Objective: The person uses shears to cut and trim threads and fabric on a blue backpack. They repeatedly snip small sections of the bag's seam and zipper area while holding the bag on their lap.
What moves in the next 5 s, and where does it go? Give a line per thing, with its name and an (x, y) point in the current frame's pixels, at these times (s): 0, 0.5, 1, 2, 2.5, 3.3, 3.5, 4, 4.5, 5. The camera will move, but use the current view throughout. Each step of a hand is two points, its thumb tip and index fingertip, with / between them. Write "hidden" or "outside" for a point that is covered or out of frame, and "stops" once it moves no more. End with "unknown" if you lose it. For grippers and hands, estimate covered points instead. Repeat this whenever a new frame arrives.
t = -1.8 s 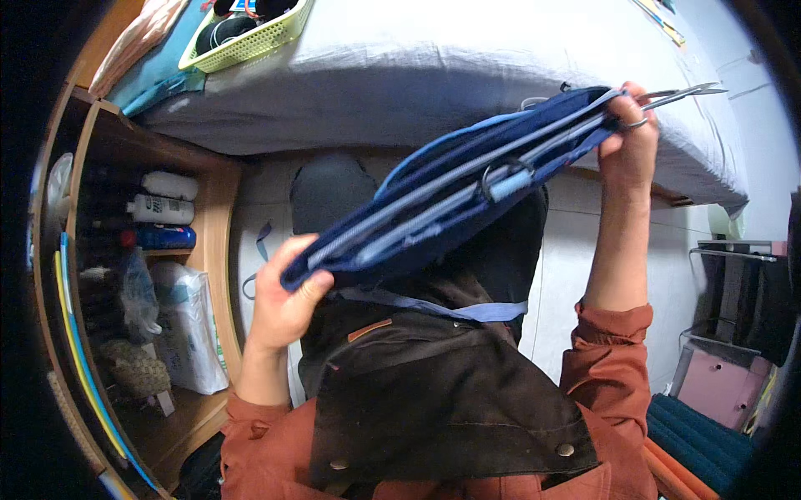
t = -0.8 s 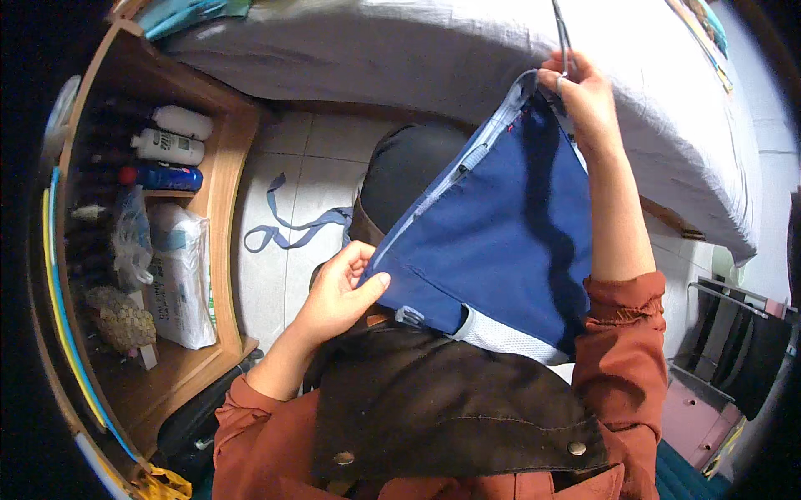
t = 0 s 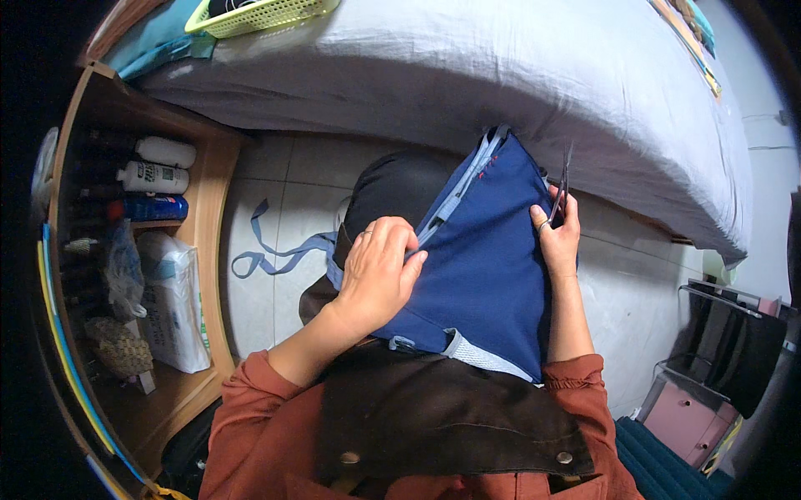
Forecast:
blue backpack: (482, 262) (493, 275) (372, 240) (446, 220) (477, 222) (477, 219) (468, 232) (465, 242) (439, 227) (400, 228)
metal shears: (562, 190) (564, 104) (452, 3) (625, 137) (605, 165) (590, 124) (609, 117) (611, 110) (585, 84) (509, 57)
black plastic D-ring: hidden hidden hidden (438, 247) (474, 265) (482, 244) (502, 230) (508, 220) (453, 195) (380, 191)
small light blue webbing tab: (447, 209) (451, 233) (316, 242) (442, 254) (477, 272) (485, 250) (508, 231) (511, 220) (458, 196) (384, 193)
left hand: (422, 256)/(410, 243) (403, 310)/(401, 289) (314, 323)/(295, 278) (462, 158)/(465, 140) (486, 177)/(488, 173) (439, 244)/(470, 211) (388, 315)/(400, 287) (415, 314)/(414, 298) (384, 305)/(381, 273) (344, 242)/(344, 186)
right hand: (533, 209)/(555, 192) (534, 150)/(538, 130) (387, 68)/(401, 40) (556, 145)/(574, 147) (527, 195)/(549, 187) (534, 142)/(553, 144) (555, 127)/(569, 129) (556, 119)/(572, 121) (547, 118)/(559, 116) (477, 111)/(499, 101)

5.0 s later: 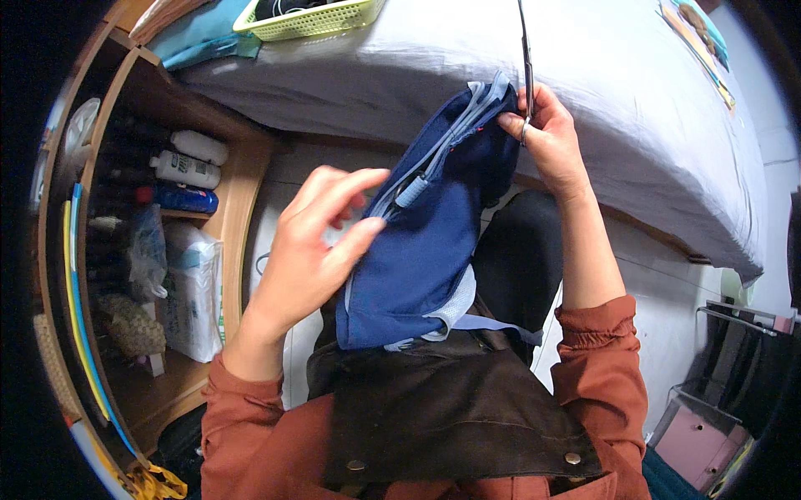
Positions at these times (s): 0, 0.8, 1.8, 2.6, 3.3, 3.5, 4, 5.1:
blue backpack: (425, 225) (421, 217) (461, 209) (464, 210) (463, 206) (461, 209) (455, 206) (455, 211)
metal shears: (527, 69) (530, 80) (565, 209) (580, 208) (548, 185) (564, 197) (513, 259) (488, 310)
black plastic D-ring: (408, 189) (397, 178) (486, 257) (502, 244) (485, 243) (464, 231) (450, 223) (457, 227)
small light blue webbing tab: (412, 191) (404, 176) (479, 256) (496, 238) (492, 247) (473, 230) (459, 225) (469, 228)
left hand: (374, 225)/(378, 174) (394, 191)/(398, 156) (452, 249)/(451, 219) (452, 231)/(456, 194) (489, 238)/(488, 240) (465, 223)/(470, 232) (451, 214)/(458, 222) (457, 224)/(466, 227)
right hand: (498, 118)/(518, 110) (499, 117)/(515, 107) (490, 261)/(512, 251) (516, 249)/(532, 233) (533, 218)/(501, 201) (520, 227)/(513, 214) (482, 329)/(479, 302) (491, 376)/(467, 357)

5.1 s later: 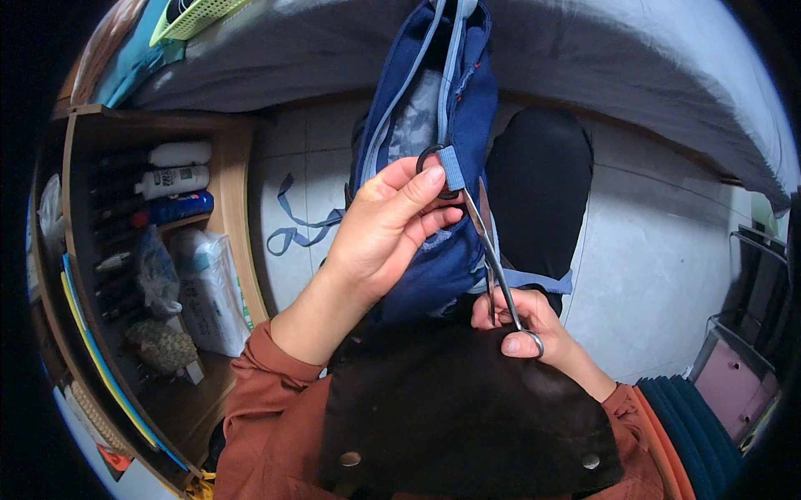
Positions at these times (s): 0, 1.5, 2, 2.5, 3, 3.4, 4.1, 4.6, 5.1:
blue backpack: (428, 150) (433, 152) (442, 156) (439, 157) (433, 161) (429, 168) (429, 168) (423, 163) (417, 168)
metal shears: (496, 265) (496, 261) (514, 267) (514, 266) (510, 269) (506, 271) (526, 262) (470, 137) (459, 129)
black plastic D-ring: (434, 170) (444, 181) (465, 193) (465, 193) (459, 204) (454, 218) (438, 219) (356, 186) (261, 194)
small light blue webbing tab: (451, 169) (462, 177) (482, 188) (485, 189) (480, 200) (477, 214) (458, 218) (394, 185) (398, 148)
left hand: (432, 167)/(447, 167) (449, 192)/(457, 180) (468, 202)/(475, 193) (468, 201)/(475, 194) (469, 217)/(472, 207) (469, 229)/(471, 220) (450, 227)/(448, 221) (363, 198)/(358, 179) (268, 198)/(271, 180)
right hand: (503, 349)/(477, 322) (481, 343)/(479, 310) (528, 342)/(488, 318) (526, 352)/(495, 332) (517, 354)/(497, 338) (507, 358)/(505, 338) (508, 355)/(518, 334) (433, 204)/(446, 203) (425, 188)/(434, 191)

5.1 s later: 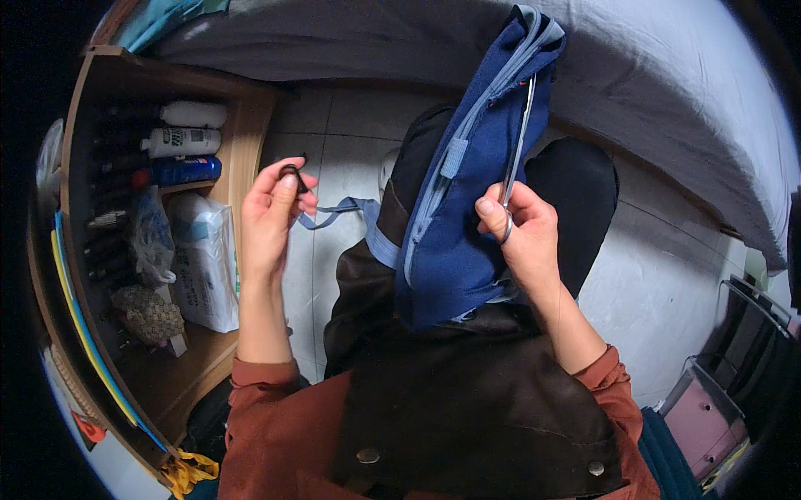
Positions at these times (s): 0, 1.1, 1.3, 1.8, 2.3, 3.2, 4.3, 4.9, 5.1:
blue backpack: (469, 181) (534, 179) (527, 172) (535, 180) (527, 177) (528, 177) (518, 186) stops
metal shears: (518, 152) (636, 180) (642, 188) (632, 212) (638, 195) (637, 210) (626, 200) stops
black plastic D-ring: (293, 176) (308, 150) stops
small light blue webbing tab: (453, 157) (547, 230) (557, 251) (565, 264) (545, 236) (550, 265) (528, 247) (530, 242) (530, 238)
left hand: (298, 181)/(302, 161) (550, 240)/(546, 220) (543, 255)/(560, 244) (553, 278)/(569, 252) (541, 222)/(545, 226) (535, 268)/(555, 257) (525, 243)/(521, 239) (523, 230)/(526, 228) (525, 228)/(525, 222)
right hand: (475, 204)/(481, 207) (585, 200)/(581, 184) (582, 210)/(583, 193) (595, 226)/(591, 208) (590, 214)/(589, 194) (590, 232)/(589, 210) (568, 244)/(570, 215) (569, 239)/(573, 215) (574, 234)/(574, 212)

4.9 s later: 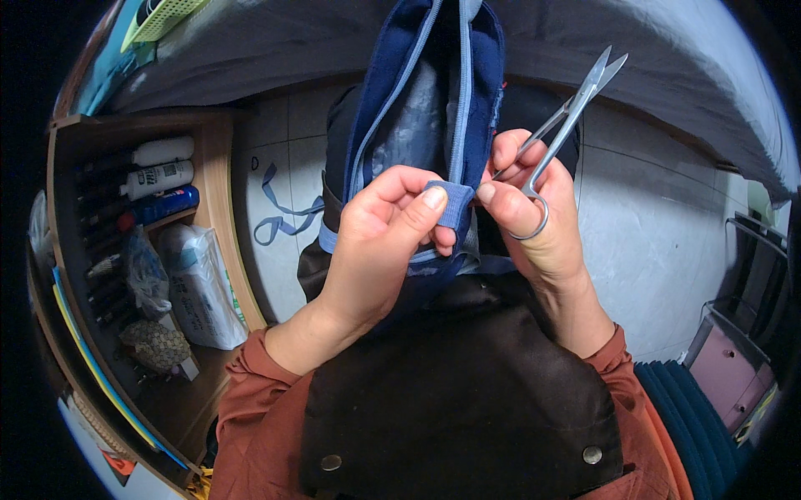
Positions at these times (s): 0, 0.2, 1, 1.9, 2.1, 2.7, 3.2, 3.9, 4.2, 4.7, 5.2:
blue backpack: (423, 144) (423, 145) (435, 135) (430, 140) (430, 140) (420, 149) (439, 154) (439, 154) (446, 152) (433, 209) (331, 217)
metal shears: (559, 131) (560, 129) (526, 277) (513, 242) (511, 243) (504, 256) (526, 235) (616, 103) (574, 45) (736, 116) (519, 11)
small light blue webbing tab: (452, 203) (450, 197) (456, 163) (463, 170) (465, 173) (463, 197) (460, 231) (345, 205) (307, 197) stops
left hand: (436, 191)/(446, 189) (439, 189)/(444, 182) (450, 159)/(462, 167) (457, 181)/(462, 172) (458, 185)/(464, 173) (454, 208)/(456, 195) (456, 236)/(455, 232) (300, 194)/(288, 167) (400, 263)/(387, 233) (346, 299)/(328, 291) (294, 275)/(296, 256)
right hand: (490, 189)/(497, 162) (490, 182)/(498, 158) (521, 357)/(514, 327) (508, 326)/(502, 297) (503, 327)/(504, 307) (496, 329)/(508, 324) (505, 313)/(517, 316) (559, 103)/(553, 106) (517, 51)/(525, 49) (673, 79)/(674, 70) (435, 29)/(456, 32)

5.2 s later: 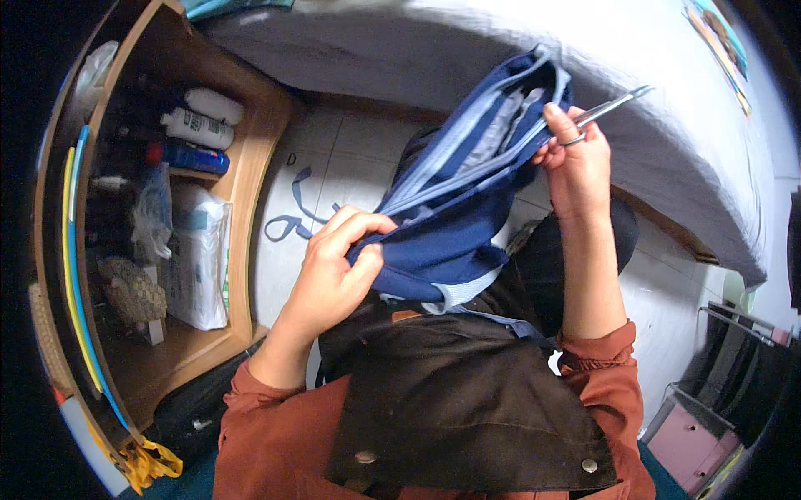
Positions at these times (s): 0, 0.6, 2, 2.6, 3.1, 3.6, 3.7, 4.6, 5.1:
blue backpack: (457, 200) (502, 123) (497, 133) (490, 129) (515, 135) (530, 238) (535, 242) (527, 218) (521, 217)
metal shears: (598, 112) (598, 97) (597, 128) (543, 237) (642, 55) (535, 221) (569, 231) (573, 281) (574, 282)
left hand: (378, 248)/(384, 232) (516, 146)/(509, 134) (499, 142)/(499, 133) (493, 134)/(499, 126) (516, 183)/(513, 170) (535, 198)/(543, 207) (541, 210)/(543, 221) (541, 213)/(542, 212) (536, 225)/(542, 218)
right hand: (551, 106)/(554, 112) (543, 104)/(546, 102) (553, 164)/(535, 132) (561, 331)/(545, 298) (571, 104)/(565, 72) (518, 239)/(492, 232) (536, 254)/(522, 246) (664, 311)/(593, 361) (658, 320)/(591, 352)

